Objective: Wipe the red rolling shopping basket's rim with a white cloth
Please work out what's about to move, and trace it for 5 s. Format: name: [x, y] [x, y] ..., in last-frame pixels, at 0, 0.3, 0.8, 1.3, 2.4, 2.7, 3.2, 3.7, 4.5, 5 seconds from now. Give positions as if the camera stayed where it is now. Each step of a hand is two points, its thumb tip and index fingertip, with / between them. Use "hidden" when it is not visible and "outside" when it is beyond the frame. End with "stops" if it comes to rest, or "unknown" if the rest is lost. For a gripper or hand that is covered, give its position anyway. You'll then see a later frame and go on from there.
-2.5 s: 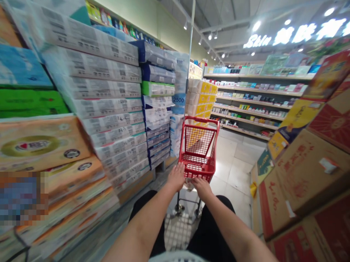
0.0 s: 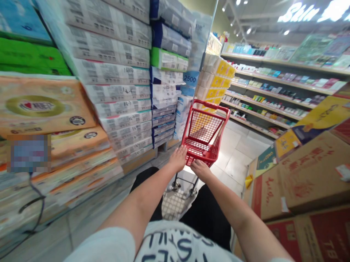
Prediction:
left hand: [185, 158]/[187, 149] [184, 158]/[186, 149] [181, 157]/[184, 148] [174, 158]/[179, 147] [179, 158]/[185, 149] [179, 157]/[185, 149] [178, 158]/[185, 149] [179, 159]/[184, 148] [178, 158]/[184, 148] [177, 157]/[182, 147]
right hand: [192, 167]/[190, 167] [193, 168]/[188, 164] [191, 165]/[186, 161] [185, 168]/[181, 164] [190, 167]/[187, 163] [191, 167]/[188, 163] [190, 166]/[187, 163] [187, 166]/[184, 163] [186, 166]/[184, 165] [194, 168]/[191, 164]

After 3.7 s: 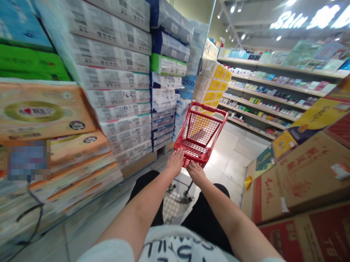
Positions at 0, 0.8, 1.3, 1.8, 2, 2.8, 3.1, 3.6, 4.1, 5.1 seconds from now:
white cloth: hidden hidden hidden [200, 157] [199, 161] [191, 158] [189, 164] [185, 163] [187, 163] [189, 168]
left hand: [180, 161]/[184, 150] [179, 160]/[184, 150] [178, 159]/[182, 150] [178, 161]/[183, 151] [181, 164]/[188, 154] [177, 165]/[186, 154] [181, 161]/[187, 153] [180, 162]/[186, 153] [181, 163]/[187, 154] [185, 166]/[189, 156]
right hand: [188, 168]/[185, 166] [186, 168]/[185, 167] [194, 170]/[191, 166] [204, 158]/[201, 156] [203, 159]/[202, 160] [192, 167]/[190, 157] [191, 168]/[185, 163] [190, 170]/[186, 166] [191, 166]/[188, 163] [190, 169]/[187, 166]

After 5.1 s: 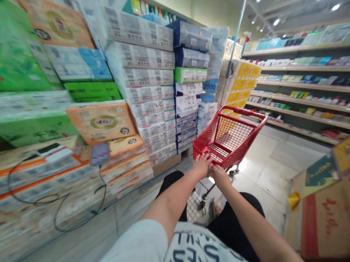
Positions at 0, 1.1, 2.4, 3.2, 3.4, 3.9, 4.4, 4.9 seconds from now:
left hand: [208, 168]/[212, 158] [204, 162]/[208, 155] [205, 162]/[212, 156] [205, 163]/[212, 156] [205, 163]/[212, 156] [204, 161]/[213, 154] [209, 157]/[217, 154] [217, 153]/[219, 156]
right hand: [213, 171]/[209, 168] [211, 165]/[206, 159] [209, 173]/[209, 175] [210, 172]/[210, 174] [212, 172]/[209, 171] [214, 171]/[209, 167] [211, 163]/[209, 164] [207, 164]/[203, 160]

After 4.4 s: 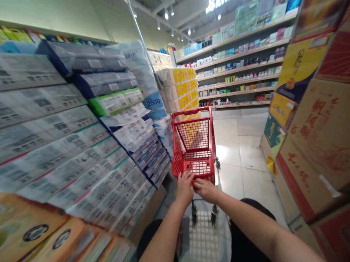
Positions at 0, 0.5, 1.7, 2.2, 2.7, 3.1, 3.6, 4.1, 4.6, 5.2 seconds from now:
red rolling shopping basket: [194, 146] [197, 150] [210, 141] [224, 138] [223, 137] [221, 137] [210, 137] [205, 137] stops
white cloth: hidden hidden hidden hidden hidden hidden [217, 173] [216, 172] [214, 176] [210, 175]
left hand: [189, 186]/[196, 175] [195, 177]/[199, 178] [221, 169]/[224, 167] [233, 170]/[234, 165] [218, 164]/[221, 161] [215, 163]/[217, 161] [211, 162]/[212, 162] [207, 163]/[208, 162] stops
right hand: [195, 191]/[194, 191] [191, 194]/[186, 191] [211, 185]/[207, 181] [222, 181]/[217, 178] [215, 176]/[212, 175] [214, 173]/[211, 172] [216, 171]/[214, 173] [216, 171]/[212, 171] [213, 174]/[211, 176] [209, 176]/[207, 175]

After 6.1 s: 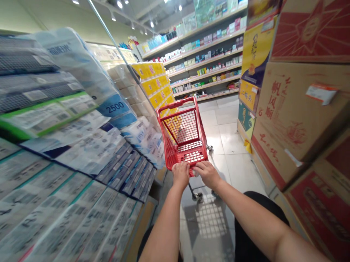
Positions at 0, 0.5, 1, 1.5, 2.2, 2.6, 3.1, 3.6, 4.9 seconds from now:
red rolling shopping basket: [183, 137] [183, 137] [183, 136] [186, 138] [185, 141] [186, 143] [188, 143] [194, 139] [193, 140]
white cloth: [196, 171] [196, 169] [195, 166] [194, 165] [194, 169] [189, 171] [188, 172] [192, 167] [190, 165]
left hand: [188, 166]/[190, 165] [189, 166]/[190, 166] [188, 166]/[190, 165] [187, 167]/[188, 171] [187, 175]/[189, 180] [183, 175]/[185, 179] [182, 175]/[183, 180] [185, 171]/[186, 166] [191, 171]/[191, 169]
right hand: [197, 170]/[193, 169] [198, 168]/[193, 164] [198, 167]/[194, 159] [197, 165]/[193, 158] [195, 167]/[199, 171] [191, 172]/[193, 172] [189, 173]/[190, 173] [193, 168]/[190, 161] [196, 168]/[190, 162]

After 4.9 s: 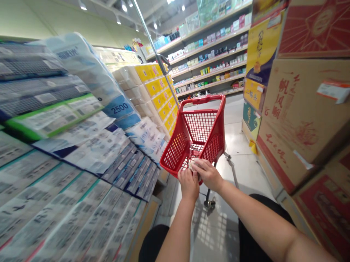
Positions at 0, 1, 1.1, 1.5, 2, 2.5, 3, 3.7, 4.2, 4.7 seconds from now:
red rolling shopping basket: [196, 140] [194, 140] [195, 140] [196, 141] [201, 142] [205, 141] [208, 140] [213, 139] stops
white cloth: [194, 165] [199, 158] [192, 162] [190, 167] [194, 167] [196, 165] [189, 169] [192, 174] [193, 175] [193, 177]
left hand: [194, 171]/[194, 169] [193, 168]/[192, 163] [192, 168]/[191, 163] [186, 168]/[187, 167] [182, 169]/[184, 170] [183, 170]/[184, 171] [183, 170]/[185, 167] [187, 170]/[187, 165] stops
right hand: [200, 169]/[193, 162] [200, 161]/[194, 155] [197, 165]/[191, 158] [195, 167]/[188, 161] [197, 165]/[190, 159] [199, 165]/[193, 159] [195, 170]/[189, 164] [193, 177]/[188, 173] [194, 176]/[189, 173] [193, 178]/[190, 178]

